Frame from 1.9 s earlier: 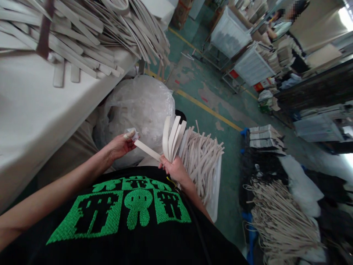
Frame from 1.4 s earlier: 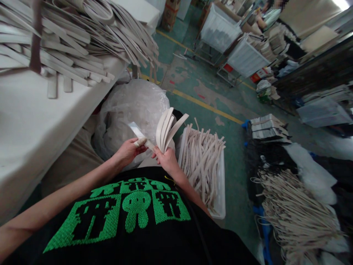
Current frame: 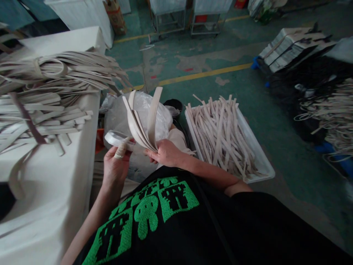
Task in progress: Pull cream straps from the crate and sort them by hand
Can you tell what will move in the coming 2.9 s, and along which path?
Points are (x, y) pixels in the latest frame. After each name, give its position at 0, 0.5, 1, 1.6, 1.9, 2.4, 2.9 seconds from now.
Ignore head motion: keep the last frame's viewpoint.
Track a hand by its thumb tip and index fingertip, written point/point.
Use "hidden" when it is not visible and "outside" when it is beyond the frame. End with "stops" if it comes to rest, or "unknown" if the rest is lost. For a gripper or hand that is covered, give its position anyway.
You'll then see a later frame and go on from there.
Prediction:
bunch of cream straps: (143, 130) (135, 121) (135, 123) (154, 103) (135, 118) (165, 123) (160, 133)
left hand: (128, 143)/(129, 144) (127, 141)/(128, 143) (121, 139)/(123, 140) (122, 141)/(126, 143) (126, 148)/(131, 149) (137, 147)/(151, 146) (121, 141)/(127, 138)
right hand: (140, 153)/(150, 161) (133, 147)/(142, 155) (133, 147)/(143, 156) (140, 125)/(137, 128) (126, 143)/(124, 142) (148, 140)/(147, 146) (150, 148)/(157, 153)

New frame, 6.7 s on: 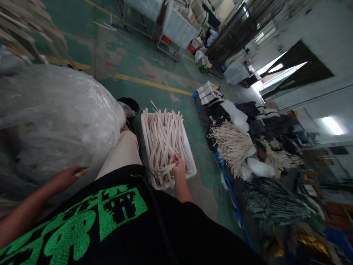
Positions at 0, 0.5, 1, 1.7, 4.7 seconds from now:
bunch of cream straps: (167, 169) (169, 159) (171, 147) (83, 146) (86, 110)

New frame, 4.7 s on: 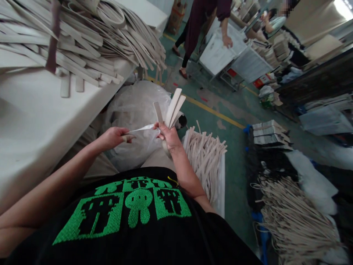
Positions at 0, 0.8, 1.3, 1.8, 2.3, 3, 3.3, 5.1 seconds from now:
bunch of cream straps: (170, 118) (169, 110) (149, 118) (147, 107) (155, 135) (144, 140) (157, 139) (158, 155)
clear plastic film strip: (142, 129) (126, 125) (134, 136) (135, 138) (123, 139) hidden hidden hidden
right hand: (157, 122)/(154, 126) (159, 116)/(158, 119) (137, 122)/(137, 127) (135, 113)/(133, 118) (145, 144)/(146, 154) (138, 152)/(138, 159) (148, 152)/(149, 160) unknown

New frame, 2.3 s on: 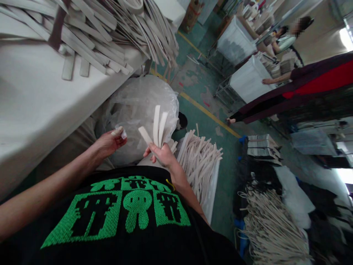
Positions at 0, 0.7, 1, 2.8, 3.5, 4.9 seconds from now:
bunch of cream straps: (158, 134) (145, 137) (159, 139) (158, 155) (170, 145) (173, 137)
left hand: (124, 127)/(121, 133) (139, 140)/(135, 141) (131, 128)/(129, 131) (137, 134)/(131, 135) (146, 138)/(142, 139) (148, 137)/(144, 136)
right hand: (147, 143)/(146, 152) (137, 150)/(136, 157) (149, 151)/(149, 160) unknown

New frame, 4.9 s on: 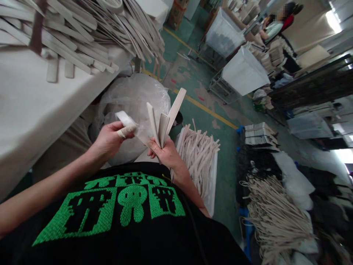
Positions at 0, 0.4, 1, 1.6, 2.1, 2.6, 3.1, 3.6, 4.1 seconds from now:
bunch of cream straps: (163, 129) (169, 140) (167, 134) (164, 134) (167, 135) (175, 127) (183, 133) (187, 136) (165, 125)
left hand: (138, 130)/(134, 129) (134, 128)/(130, 127) (135, 127)/(129, 129) (139, 132)/(136, 131) (140, 133)/(137, 134) (142, 132)/(137, 135) (132, 124)/(143, 126) (128, 111)/(135, 111) (156, 141)/(151, 144)
right hand: (146, 141)/(148, 152) (155, 152)/(158, 162) (152, 150)/(152, 158) (152, 147)/(155, 156) (150, 145)/(151, 154) (154, 137)/(148, 132) (164, 150)/(159, 151) (171, 146)/(171, 148) (151, 129)/(151, 134)

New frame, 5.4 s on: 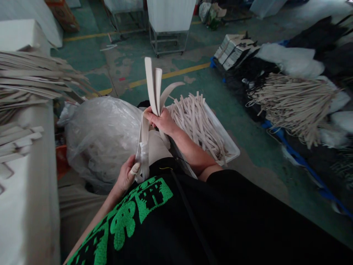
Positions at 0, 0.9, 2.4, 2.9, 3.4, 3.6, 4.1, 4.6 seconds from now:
bunch of cream straps: (155, 105) (150, 135) hidden hidden hidden hidden hidden hidden
bunch of cream straps: hidden hidden hidden (201, 162) (187, 145) (180, 137) (115, 155) (123, 150)
left hand: (141, 162)/(143, 161) (145, 157)/(145, 159) (132, 153)/(131, 153) (132, 163)/(135, 162) (132, 165)/(133, 163) (135, 161)/(136, 159) (113, 157)/(115, 157) (112, 156)/(117, 160)
right hand: (140, 111)/(142, 116) (145, 145)/(148, 149) unknown

